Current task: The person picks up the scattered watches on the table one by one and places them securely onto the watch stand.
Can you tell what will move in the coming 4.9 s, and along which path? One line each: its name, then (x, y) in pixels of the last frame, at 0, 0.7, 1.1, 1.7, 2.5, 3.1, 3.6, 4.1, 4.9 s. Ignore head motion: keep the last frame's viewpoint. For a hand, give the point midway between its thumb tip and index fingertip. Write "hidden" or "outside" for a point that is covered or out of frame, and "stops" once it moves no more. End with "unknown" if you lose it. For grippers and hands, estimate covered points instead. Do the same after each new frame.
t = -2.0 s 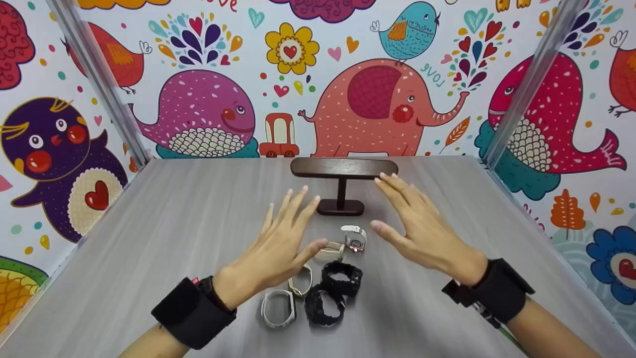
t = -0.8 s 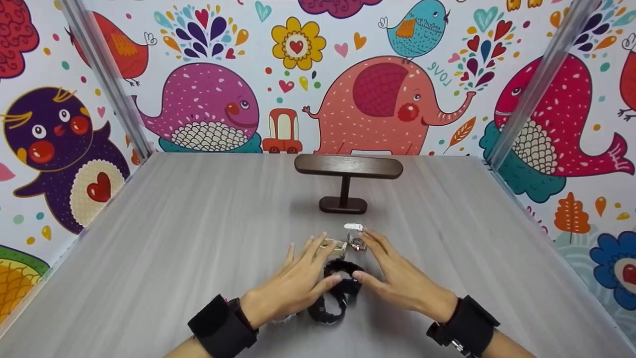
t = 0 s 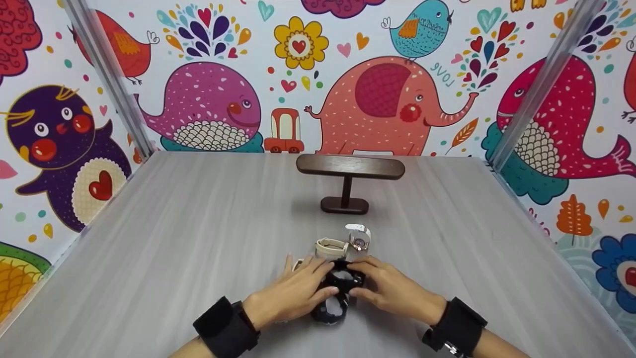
black round-faced sports watch: (345, 277) (350, 265) (355, 249) (355, 251) (353, 236) (363, 222) stops
left hand: (335, 280) (337, 275) (342, 255) (356, 256) (350, 239) (359, 228) stops
right hand: (348, 282) (353, 271) (359, 255) (358, 258) (374, 235) (376, 223) (367, 227) (363, 227) (361, 226)

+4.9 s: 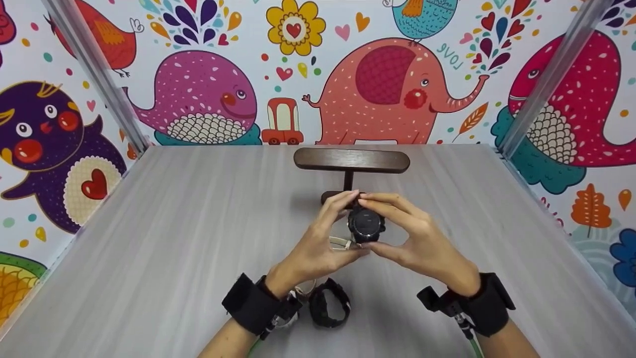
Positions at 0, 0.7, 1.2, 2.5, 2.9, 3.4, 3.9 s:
black round-faced sports watch: (366, 224) (418, 176) (422, 166) (400, 163) (386, 161) (372, 160) (359, 160)
left hand: (363, 226) (311, 174) (306, 168) (308, 172) stops
right hand: (362, 229) (414, 179) (418, 169) (398, 165) (383, 164) (369, 163) (357, 162)

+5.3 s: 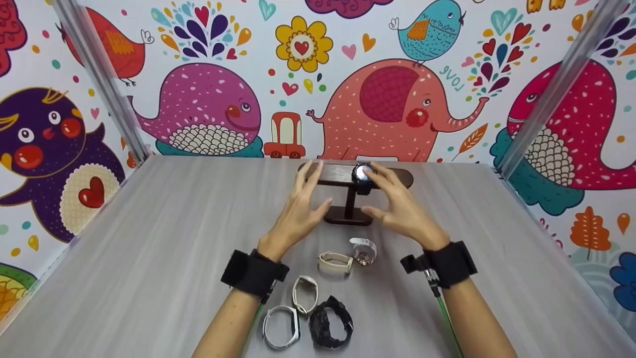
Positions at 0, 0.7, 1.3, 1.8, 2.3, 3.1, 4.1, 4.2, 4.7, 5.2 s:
white-strap watch with rose gold case: (364, 252) (364, 252) (364, 251) (364, 238) (377, 209) (380, 207) (380, 206) (380, 206) (370, 215) (371, 216)
left hand: (326, 185) (371, 222) (365, 245) (366, 228) (374, 217) stops
right hand: (362, 194) (364, 231) (359, 248) (367, 232) (388, 206) (394, 203) (393, 201) (392, 203) (369, 221) (372, 219)

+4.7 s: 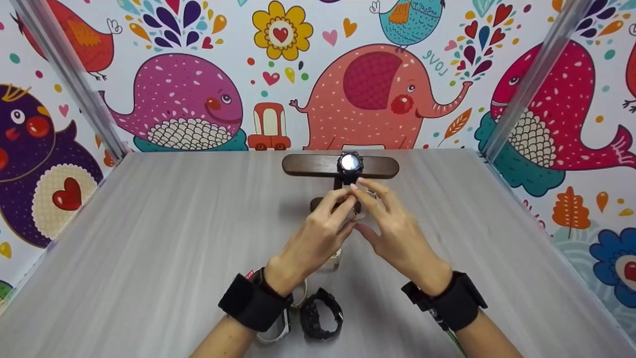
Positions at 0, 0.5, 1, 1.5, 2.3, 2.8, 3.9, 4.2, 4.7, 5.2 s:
white-strap watch with rose gold case: (356, 205) (357, 206) (355, 201) (400, 168) (402, 165) (394, 165) (389, 166) (386, 166) (373, 165) (368, 166)
left hand: (356, 213) (356, 210) (352, 204) (296, 179) (299, 186) stops
right hand: (354, 211) (358, 209) (361, 205) (400, 176) (400, 173) (392, 173) (388, 169) (385, 170) (372, 171) (366, 172)

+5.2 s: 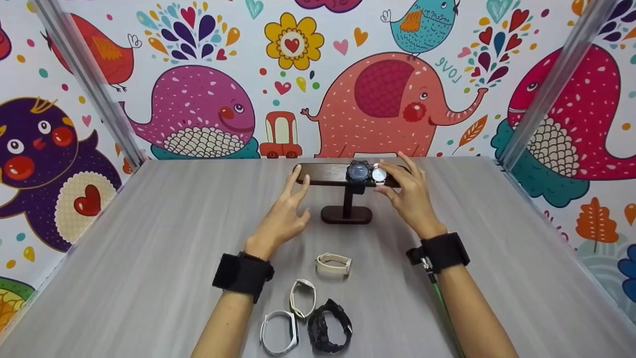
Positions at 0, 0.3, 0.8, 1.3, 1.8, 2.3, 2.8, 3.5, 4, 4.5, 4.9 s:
beige-strap watch with white dial: (333, 266) (333, 266) (333, 266) (333, 266) (337, 265) (337, 262) (351, 234) (355, 214) (354, 216) (359, 211) (406, 202)
left hand: (307, 197) (308, 196) (344, 222) (340, 250) (338, 273) (331, 277) (350, 241) (354, 215) (354, 214) (356, 216) (320, 194)
right hand: (377, 181) (377, 181) (384, 176) (360, 202) (343, 252) (343, 272) (348, 236) (352, 220) (350, 222) (356, 217) (400, 209)

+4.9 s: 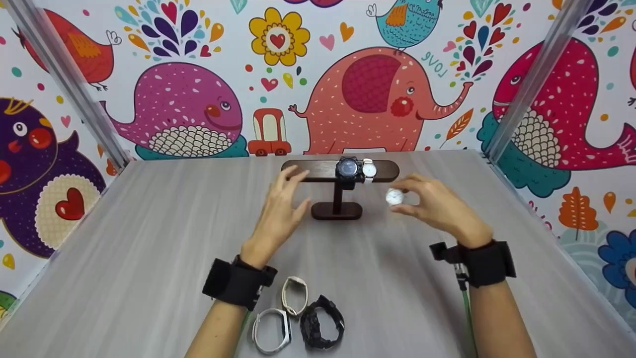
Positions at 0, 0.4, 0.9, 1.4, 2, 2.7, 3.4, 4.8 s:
beige-strap watch with white dial: (395, 197) (420, 179) (403, 166) (397, 169) (389, 168) stops
left hand: (310, 191) (294, 184) (294, 182) (294, 184) (297, 186) (293, 189) (319, 232) (302, 343)
right hand: (390, 204) (416, 186) (398, 169) (393, 174) (385, 172) (382, 171) (326, 251) (323, 324)

